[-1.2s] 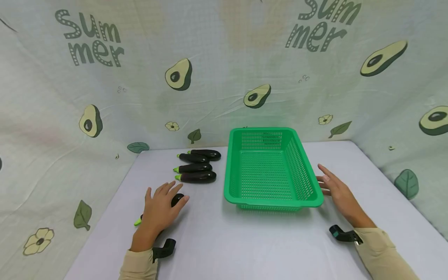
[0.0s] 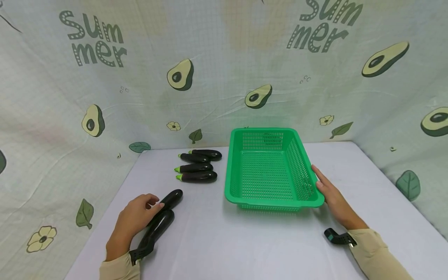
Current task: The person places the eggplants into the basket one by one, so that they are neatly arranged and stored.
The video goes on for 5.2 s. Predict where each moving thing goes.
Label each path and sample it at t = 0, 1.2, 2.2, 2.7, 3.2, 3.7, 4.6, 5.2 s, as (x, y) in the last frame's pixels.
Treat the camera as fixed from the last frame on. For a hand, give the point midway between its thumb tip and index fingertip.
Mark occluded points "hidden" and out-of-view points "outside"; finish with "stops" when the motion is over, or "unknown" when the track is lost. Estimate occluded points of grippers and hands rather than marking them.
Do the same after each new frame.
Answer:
dark purple eggplant: (160, 226) (159, 228) (162, 224) (166, 222) (170, 216) (173, 211) (177, 202) (180, 193)
left hand: (159, 206) (165, 220) (169, 222) (172, 216) (177, 208) (181, 203) (183, 194) (187, 183)

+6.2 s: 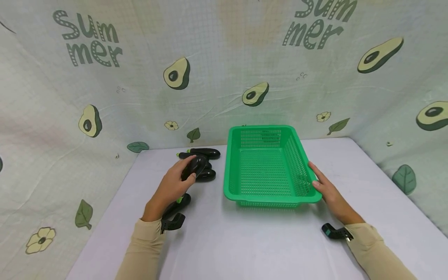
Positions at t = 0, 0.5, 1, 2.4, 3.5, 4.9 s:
dark purple eggplant: (190, 172) (196, 165) (208, 153) (241, 139) (253, 136) (259, 135)
left hand: (195, 166) (199, 160) (213, 149) (247, 138) (257, 135) (262, 135)

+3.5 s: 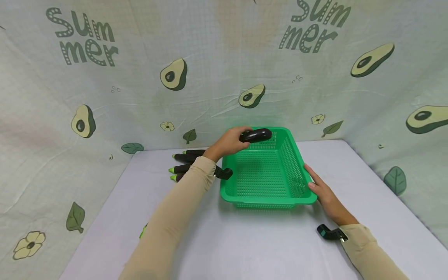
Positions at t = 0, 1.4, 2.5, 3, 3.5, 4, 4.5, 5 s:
dark purple eggplant: (249, 137) (256, 136) (256, 141) (255, 143) (256, 145) (256, 147) stops
left hand: (254, 136) (258, 136) (257, 142) (256, 145) (258, 146) stops

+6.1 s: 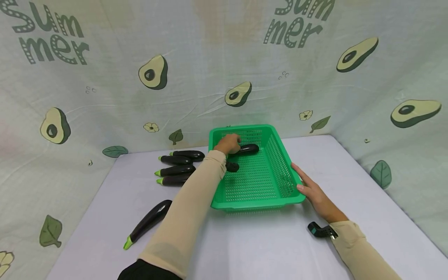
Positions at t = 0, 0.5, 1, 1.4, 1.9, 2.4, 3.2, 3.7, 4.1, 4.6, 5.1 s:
left hand: (241, 144) (242, 139) (236, 135) (230, 136) (214, 145) (194, 161) (173, 182) (162, 194) (153, 200) (151, 207) (153, 210)

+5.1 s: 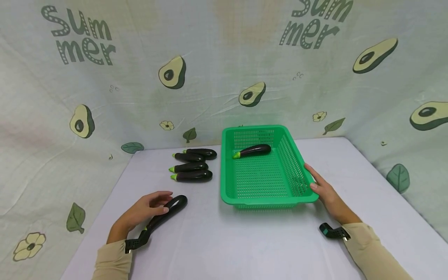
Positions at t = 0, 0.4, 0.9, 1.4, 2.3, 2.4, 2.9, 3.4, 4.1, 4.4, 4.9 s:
dark purple eggplant: (165, 213) (165, 213) (165, 212) (166, 211) (170, 204) (171, 203) (173, 195) (187, 184) (202, 174) (205, 170) (208, 165)
left hand: (169, 204) (167, 206) (167, 212) (167, 213) (169, 204) (170, 203) (173, 196) (185, 187) (200, 177) (203, 171) (206, 166)

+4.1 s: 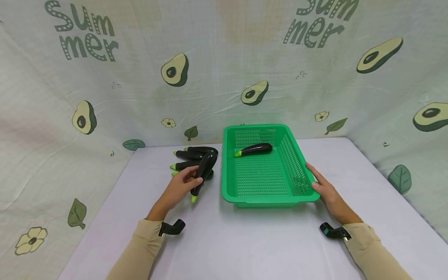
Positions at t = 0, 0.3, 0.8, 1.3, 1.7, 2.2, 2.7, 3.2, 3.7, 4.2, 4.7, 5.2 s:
dark purple eggplant: (203, 172) (206, 168) (209, 163) (214, 159) (219, 153) (225, 149) (230, 144) (236, 143) (240, 142) (245, 140) (250, 140) (255, 142)
left hand: (201, 175) (204, 169) (207, 164) (213, 160) (218, 152) (226, 149) (230, 143) (236, 142) (240, 141) (246, 140) (250, 140) (256, 141)

